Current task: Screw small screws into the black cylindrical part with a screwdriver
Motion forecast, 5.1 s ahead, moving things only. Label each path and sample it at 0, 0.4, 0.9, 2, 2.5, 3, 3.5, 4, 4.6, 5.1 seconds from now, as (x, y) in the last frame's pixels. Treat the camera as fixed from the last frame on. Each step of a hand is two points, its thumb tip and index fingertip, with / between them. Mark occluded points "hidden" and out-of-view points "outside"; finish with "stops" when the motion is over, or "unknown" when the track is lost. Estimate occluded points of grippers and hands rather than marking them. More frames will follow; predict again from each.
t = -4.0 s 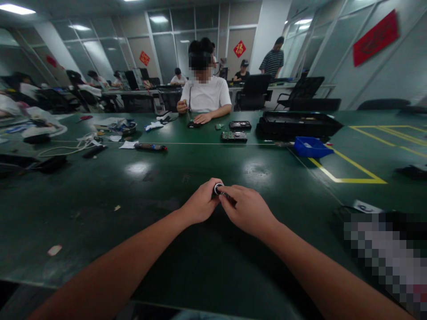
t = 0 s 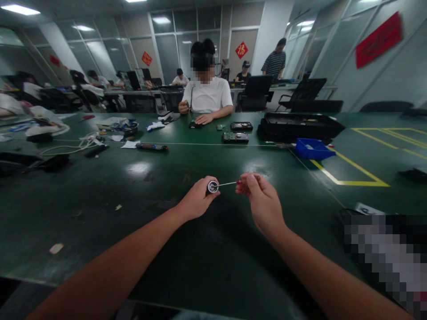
small red-handled screwdriver: (239, 182) (239, 183) (237, 189) (239, 184) (236, 187) (235, 189) (235, 190) (240, 184) (237, 183) (233, 189)
right hand: (248, 174)/(241, 177) (247, 178)/(241, 177) (232, 187)/(239, 192) (248, 175)/(242, 179) (234, 185)/(236, 186) (233, 190)/(230, 183) (238, 186)/(233, 181) (248, 173)/(243, 179) (243, 177)/(238, 178) (231, 185)/(240, 196)

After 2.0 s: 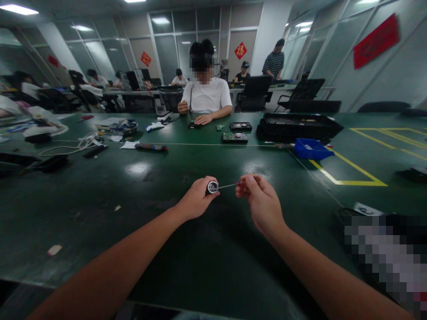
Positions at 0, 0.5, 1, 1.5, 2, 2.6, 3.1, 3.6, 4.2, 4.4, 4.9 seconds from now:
small red-handled screwdriver: (239, 184) (235, 187) (234, 189) (234, 190) (239, 184) (236, 183) (233, 189) (230, 190) (237, 183) (237, 181) (232, 188)
right hand: (247, 175)/(241, 179) (234, 185)/(235, 186) (233, 190)/(230, 183) (237, 186)/(233, 181) (248, 173)/(242, 179) (242, 177)/(238, 178) (230, 185)/(240, 196) (231, 190)/(227, 185) (248, 172)/(241, 178) (246, 174)/(241, 177) (230, 185)/(233, 189)

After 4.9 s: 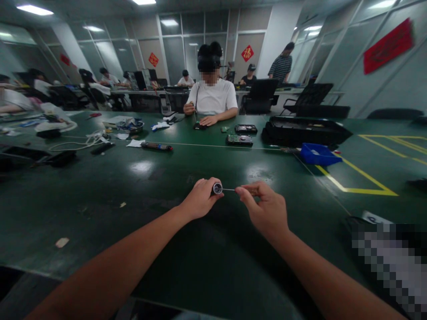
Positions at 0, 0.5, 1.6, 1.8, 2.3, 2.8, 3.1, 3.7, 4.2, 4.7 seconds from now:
small red-handled screwdriver: (240, 190) (242, 191) (243, 185) (242, 187) (243, 192) (244, 187) (247, 184) (244, 190) stops
right hand: (239, 188)/(241, 191) (245, 187)/(241, 186) (248, 184)/(244, 182) (244, 186)/(242, 184) (245, 189)/(240, 190) (253, 176)/(248, 182) (255, 177)/(251, 180) (248, 186)/(246, 187) (247, 187)/(245, 187) (250, 187)/(248, 188)

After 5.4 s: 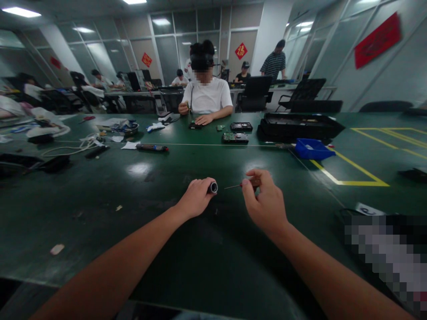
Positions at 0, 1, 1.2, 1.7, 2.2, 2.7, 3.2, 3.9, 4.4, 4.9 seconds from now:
black cylindrical part with silver rim: (212, 188) (197, 175) (198, 175) (206, 181) (215, 191) (216, 192) (216, 191) (211, 186) stops
small red-handled screwdriver: (242, 185) (234, 216) (232, 216) (231, 205) (230, 193) (232, 191) (237, 185) (239, 181) (238, 182) (236, 185)
left hand: (215, 192)/(217, 188) (204, 177)/(202, 172) (205, 177)/(203, 173) (212, 185)/(211, 179) (224, 195)/(225, 190) (222, 197)/(225, 191) (223, 196)/(223, 190) (220, 190)/(218, 185) stops
right hand: (244, 180)/(245, 176) (197, 230)/(187, 218) (197, 235)/(186, 221) (211, 205)/(202, 204) (223, 190)/(218, 190) (222, 191)/(224, 191) (229, 186)/(228, 185) (245, 179)/(242, 172) (241, 177)/(239, 175) (233, 180)/(237, 184)

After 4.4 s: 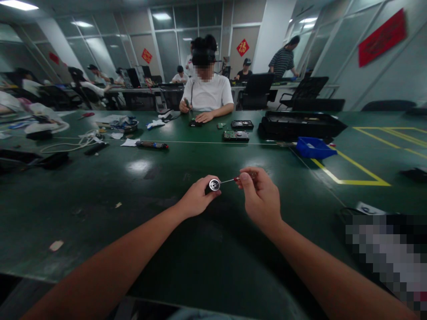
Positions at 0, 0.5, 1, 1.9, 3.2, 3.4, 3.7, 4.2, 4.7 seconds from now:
right hand: (243, 174)/(240, 172) (234, 177)/(238, 182) (236, 182)/(233, 180) (246, 173)/(241, 173) (235, 184)/(231, 183) (240, 177)/(237, 171) (250, 168)/(243, 172) (248, 173)/(242, 174) (229, 184)/(235, 185)

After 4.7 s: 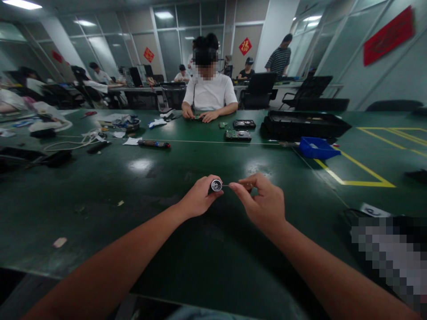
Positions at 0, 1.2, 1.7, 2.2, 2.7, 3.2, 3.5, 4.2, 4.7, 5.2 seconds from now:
small red-handled screwdriver: (239, 186) (240, 179) (236, 181) (235, 185) (234, 183) (235, 184) (236, 185) (241, 175) stops
right hand: (233, 183)/(239, 185) (252, 170)/(245, 173) (238, 178)/(238, 178) (237, 182)/(232, 181) (240, 178)/(234, 179) (241, 180)/(235, 177) (237, 177)/(233, 183) (244, 173)/(242, 169) (250, 171)/(244, 167) (250, 167)/(245, 167)

